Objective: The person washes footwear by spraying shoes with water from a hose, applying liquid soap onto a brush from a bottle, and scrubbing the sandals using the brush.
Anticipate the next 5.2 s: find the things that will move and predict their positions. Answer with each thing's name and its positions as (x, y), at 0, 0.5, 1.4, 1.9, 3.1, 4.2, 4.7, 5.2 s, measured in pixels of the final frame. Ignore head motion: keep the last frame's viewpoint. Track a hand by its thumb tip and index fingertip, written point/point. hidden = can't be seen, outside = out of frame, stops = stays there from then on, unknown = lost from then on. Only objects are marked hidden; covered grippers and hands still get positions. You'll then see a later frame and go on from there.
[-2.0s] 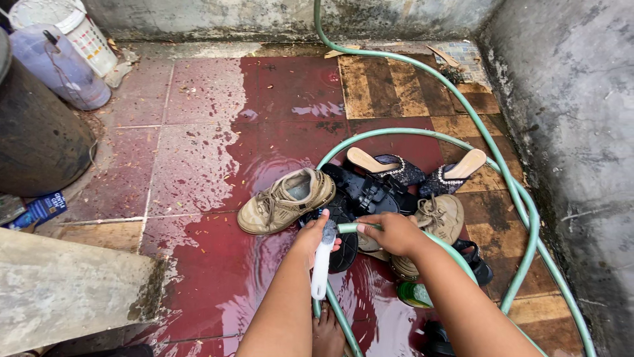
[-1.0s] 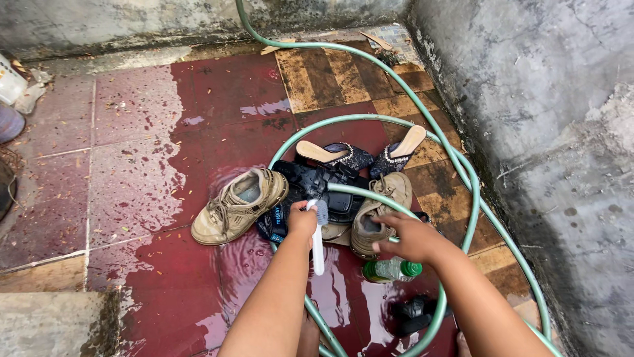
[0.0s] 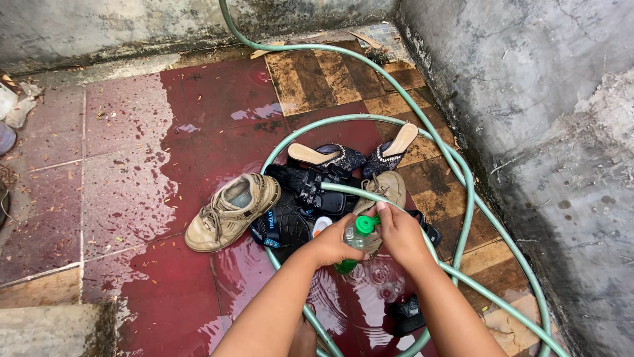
white scrub brush: (321, 228) (321, 228) (321, 228) (321, 228) (321, 228) (321, 228) (321, 228) (336, 237)
green dish soap bottle: (357, 241) (350, 262) hidden hidden hidden (368, 262) (368, 262) (356, 251)
small orange brush cap: hidden (326, 237) (326, 237) (326, 237) (326, 237) (326, 237) (326, 237) (340, 227)
left hand: (365, 257)/(363, 221) (364, 277)/(360, 237) (263, 2)/(255, 3) outside outside (312, 120)/(303, 114) (323, 208)/(319, 205) (331, 242)/(330, 220)
right hand: (380, 205)/(374, 217) (364, 247)/(359, 246) outside outside outside (354, 122)/(346, 84) (392, 238)/(377, 221) (354, 269)/(349, 237)

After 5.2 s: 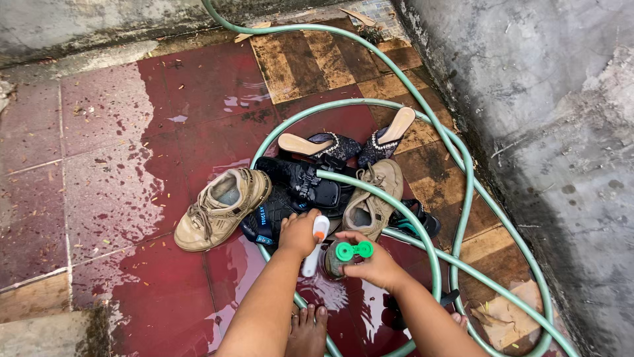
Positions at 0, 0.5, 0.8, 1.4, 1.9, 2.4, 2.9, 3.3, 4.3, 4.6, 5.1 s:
white scrub brush: (315, 245) (454, 294) hidden hidden hidden (407, 313) hidden hidden outside outside outside
green dish soap bottle: (339, 260) (369, 279) (369, 279) (369, 279) (369, 279) (342, 265) (464, 246) (594, 332) outside outside outside
small orange brush cap: (319, 235) (461, 258) hidden hidden hidden hidden hidden hidden hidden hidden hidden
left hand: (319, 240)/(318, 216) (367, 179)/(350, 154) (480, 157)/(480, 167) (510, 193)/(507, 197) (432, 168)/(400, 179) (301, 147)/(335, 162) (425, 160)/(399, 162) (573, 246)/(518, 177) (442, 170)/(473, 192) (441, 169)/(472, 195) (442, 173)/(475, 200)
right hand: (341, 272)/(336, 236) (393, 217)/(397, 175) (505, 234)/(513, 194) (575, 288)/(555, 272) (424, 220)/(417, 219) (322, 257)/(344, 238) (417, 208)/(425, 173) (493, 248)/(513, 199) (537, 251)/(557, 204) (555, 245)/(562, 203) (570, 240)/(570, 206)

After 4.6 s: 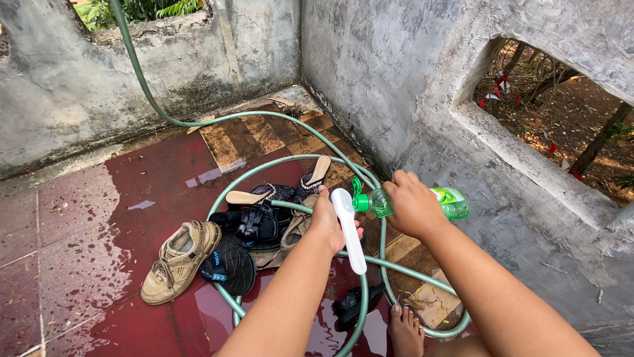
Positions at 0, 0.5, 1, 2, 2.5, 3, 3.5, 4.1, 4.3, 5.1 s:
green dish soap bottle: (412, 204) (407, 203) (409, 204) (413, 202) (411, 200) (411, 200) (415, 200) (412, 212) (422, 211) (428, 201)
left hand: (321, 186)/(352, 200) (322, 188)/(354, 203) (323, 190)/(358, 203) (326, 193)/(360, 208) (326, 194)/(360, 209) (327, 195)/(359, 209) (327, 194)/(360, 209) (334, 190)/(368, 206) stops
right hand: (392, 215)/(387, 189) (395, 209)/(387, 189) (398, 198)/(390, 188) (397, 197)/(393, 190) (397, 198)/(391, 190) (396, 197)/(387, 186) (398, 197)/(389, 185) (396, 218)/(394, 187) (403, 218)/(401, 185) (412, 199)/(397, 183)

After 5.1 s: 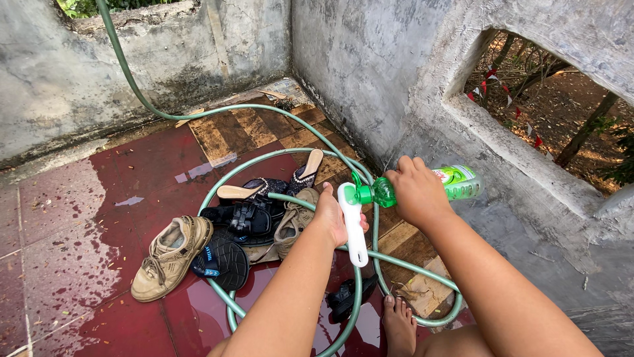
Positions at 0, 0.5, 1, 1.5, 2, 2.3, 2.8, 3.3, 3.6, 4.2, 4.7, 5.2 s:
white scrub brush: (354, 225) (365, 226) (381, 236) (396, 239) (392, 241) (403, 245) (406, 242) (398, 239) (383, 235) (332, 227) (323, 223) (323, 217)
green dish soap bottle: (420, 187) (400, 199) (431, 234) (473, 247) (499, 285) (506, 287) (487, 279) (499, 287) stops
small orange brush cap: hidden hidden hidden hidden hidden hidden hidden hidden (412, 196) (324, 195) hidden hidden
left hand: (326, 182)/(360, 198) (337, 182)/(373, 197) (359, 187)/(391, 210) (389, 192)/(407, 213) (396, 199)/(408, 218) (407, 202)/(419, 220) (409, 200)/(422, 219) (400, 195)/(415, 216) (383, 189)/(400, 207) (317, 180)/(336, 184) (324, 186)/(328, 192) (329, 185)/(335, 192)
right hand: (403, 192)/(388, 176) (394, 217)/(390, 187) (408, 220)/(445, 184) (452, 229)/(482, 203) (484, 293)/(504, 277) (492, 298)/(509, 282) (467, 284)/(477, 273) (508, 268)/(517, 266) (412, 202)/(408, 189) (336, 199)/(328, 181) (326, 193)/(330, 165) (331, 186)/(320, 175)

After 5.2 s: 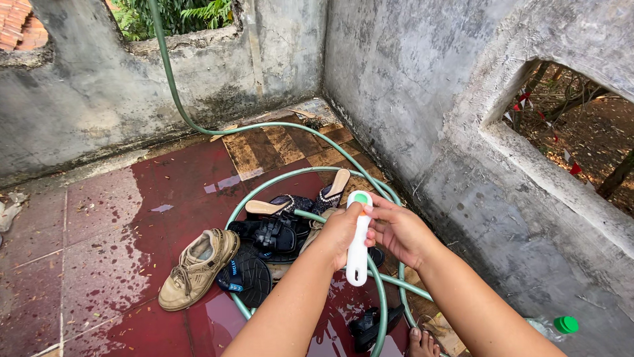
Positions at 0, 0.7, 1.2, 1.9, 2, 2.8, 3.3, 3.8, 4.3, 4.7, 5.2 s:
white scrub brush: (358, 238) (360, 241) (359, 242) (353, 234) (352, 232) (359, 236) (333, 238) (328, 245) (313, 247) (277, 261) (256, 271)
small orange brush cap: hidden (362, 213) (362, 217) (350, 206) (347, 205) hidden hidden hidden hidden (279, 255) (251, 270)
black flip-flop with blue-lettered strap: (246, 276) (246, 276) (246, 276) (246, 276) (246, 276) (246, 276) (250, 281) (254, 280) (250, 259) (230, 296) (230, 299)
left hand: (366, 207)/(371, 214) (357, 205)/(372, 214) (363, 207)/(373, 212) (349, 201)/(362, 206) (344, 199)/(356, 204) (271, 246)/(261, 248) (258, 264)/(243, 265) (257, 286)/(238, 283) (253, 250)/(244, 252) (247, 299)/(235, 283) (254, 310)/(252, 300)
right hand: (368, 208)/(356, 196) (368, 210)/(360, 199) (366, 209)/(359, 201) (353, 224)/(353, 205) (349, 232)/(352, 206) (357, 233)/(347, 238) (332, 235)/(327, 239) (328, 239)/(325, 246) (319, 241)/(315, 254) (282, 272)/(285, 258) (262, 279)/(255, 261)

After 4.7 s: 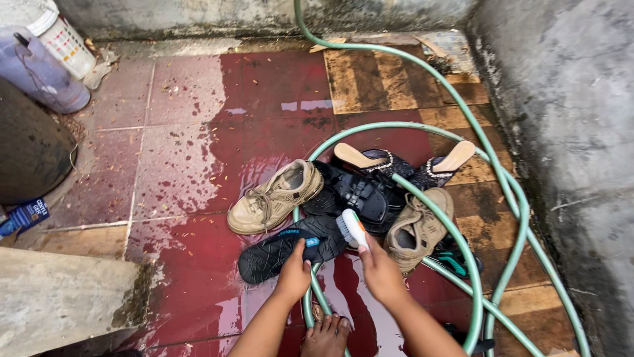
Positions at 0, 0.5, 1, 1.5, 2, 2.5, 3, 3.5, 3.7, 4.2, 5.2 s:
white scrub brush: (356, 233) (327, 233) (321, 236) (316, 238) (316, 241) (323, 240) (323, 236) (328, 242) (332, 249) (321, 243) (312, 245)
small orange brush cap: (361, 227) (322, 230) (317, 232) (309, 235) (312, 239) (319, 236) (319, 232) hidden hidden hidden (310, 244)
left hand: (308, 258)/(299, 236) (312, 272)/(311, 258) (310, 273)/(310, 263) stops
right hand: (360, 249)/(365, 233) (332, 245)/(329, 222) (328, 248)/(324, 228) (327, 245)/(325, 223) (331, 252)/(330, 230) (333, 257)/(325, 230) (331, 247)/(324, 228) (328, 235)/(340, 243) (321, 238)/(329, 252) (318, 240)/(329, 245) (319, 241)/(332, 239)

